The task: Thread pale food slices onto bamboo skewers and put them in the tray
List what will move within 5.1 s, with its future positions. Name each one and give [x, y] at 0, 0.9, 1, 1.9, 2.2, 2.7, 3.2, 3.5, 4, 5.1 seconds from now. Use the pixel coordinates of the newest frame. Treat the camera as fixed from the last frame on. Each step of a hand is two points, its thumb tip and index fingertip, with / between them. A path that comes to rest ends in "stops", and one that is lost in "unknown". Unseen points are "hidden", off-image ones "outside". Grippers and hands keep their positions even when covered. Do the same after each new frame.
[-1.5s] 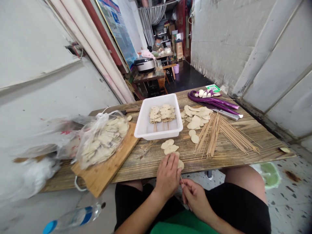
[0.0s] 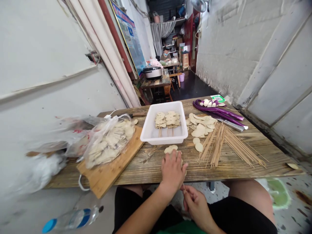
bamboo skewer with pale food slices: [183, 185] [181, 171] [181, 170] [177, 165] [177, 164] [177, 164] [177, 165] [177, 164] [178, 165] [179, 144]
left hand: [185, 163]/[181, 151] [182, 158]/[177, 147] [182, 156]/[177, 145] [169, 158]/[169, 149] [165, 152]/[167, 146] [168, 151]/[169, 147] [167, 148]/[169, 148] [167, 148]/[169, 149] [173, 154]/[175, 147] [153, 157]/[155, 154]

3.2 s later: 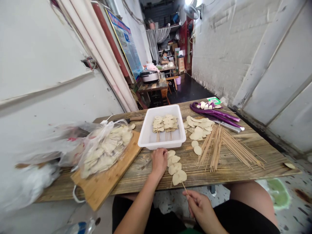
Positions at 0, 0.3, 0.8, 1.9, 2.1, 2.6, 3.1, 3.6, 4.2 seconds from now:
bamboo skewer with pale food slices: [176, 170] [176, 169] [177, 170] [178, 148] [178, 143] [162, 121] [164, 122] [163, 122] [169, 123]
left hand: [166, 153]/[167, 153] [166, 153]/[168, 153] [172, 159]/[173, 152] [151, 163]/[153, 159] [153, 166]/[153, 176] [153, 167]/[155, 175] stops

